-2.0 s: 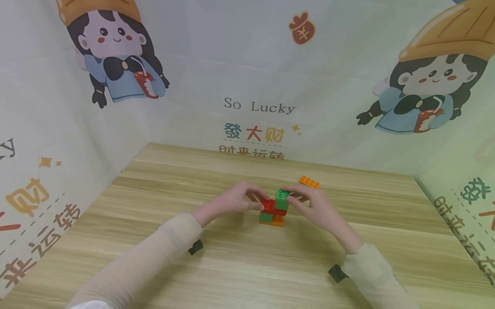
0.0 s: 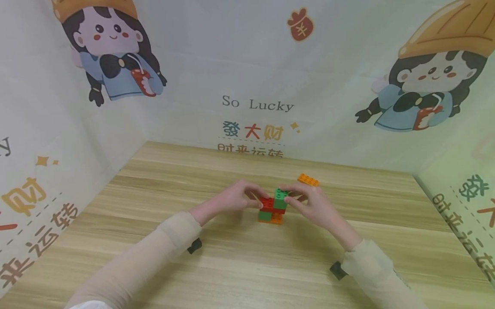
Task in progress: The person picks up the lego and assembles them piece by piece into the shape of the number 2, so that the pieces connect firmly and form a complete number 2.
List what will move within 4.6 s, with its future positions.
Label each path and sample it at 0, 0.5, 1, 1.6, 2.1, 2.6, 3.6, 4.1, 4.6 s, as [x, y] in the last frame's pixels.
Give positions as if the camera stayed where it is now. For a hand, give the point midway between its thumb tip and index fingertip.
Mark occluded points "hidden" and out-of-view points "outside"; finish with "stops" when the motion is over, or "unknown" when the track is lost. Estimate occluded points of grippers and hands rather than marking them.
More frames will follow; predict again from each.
right hand: [274, 192] [274, 193] [274, 192] [274, 192] [274, 192] [273, 192] [278, 182] [290, 167] [295, 167]

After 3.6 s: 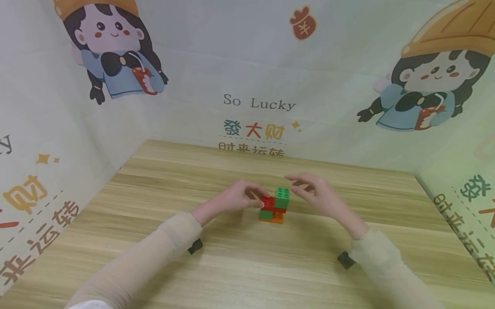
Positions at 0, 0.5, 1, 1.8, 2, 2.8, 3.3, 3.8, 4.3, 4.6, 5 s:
flat orange lego plate: [309, 179] [309, 179] [309, 179] [308, 179] [309, 179] [308, 180] [307, 178] [304, 175] [301, 169] [297, 167] [293, 168]
right hand: [280, 182] [291, 166] [296, 166] [298, 176] [299, 178] [299, 178] [300, 176] [296, 174] [293, 169] [290, 168] [286, 169]

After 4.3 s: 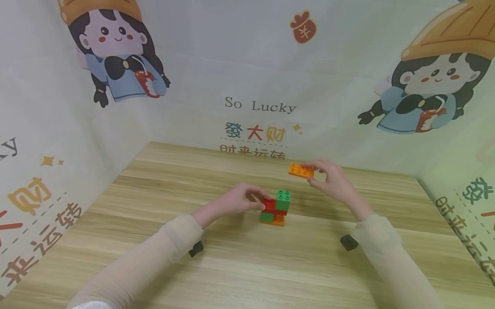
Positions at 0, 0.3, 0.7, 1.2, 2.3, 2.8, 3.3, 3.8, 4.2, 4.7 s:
flat orange lego plate: [302, 171] [297, 169] [293, 170] [289, 171] [282, 184] [280, 186] [279, 189] stops
right hand: [294, 171] [291, 170] [287, 171] [284, 172] [278, 183] [276, 186] stops

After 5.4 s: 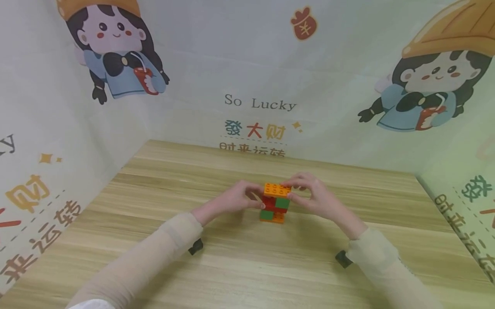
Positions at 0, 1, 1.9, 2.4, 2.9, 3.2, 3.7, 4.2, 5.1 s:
green square lego brick: [282, 203] [283, 198] [282, 191] [283, 187] [282, 184] [283, 182] [283, 181] [282, 184] [282, 191]
flat orange lego plate: [277, 190] [278, 186] [278, 179] [278, 176] [279, 173] [278, 172] [278, 172] [278, 177] [277, 184]
red, green and orange lego assembly: [272, 212] [273, 210] [272, 206] [273, 204] [272, 202] [273, 201] [274, 200] [274, 202] [275, 207]
left hand: [260, 199] [261, 196] [261, 191] [261, 188] [261, 189] [260, 192] [259, 193] [260, 196] [260, 201]

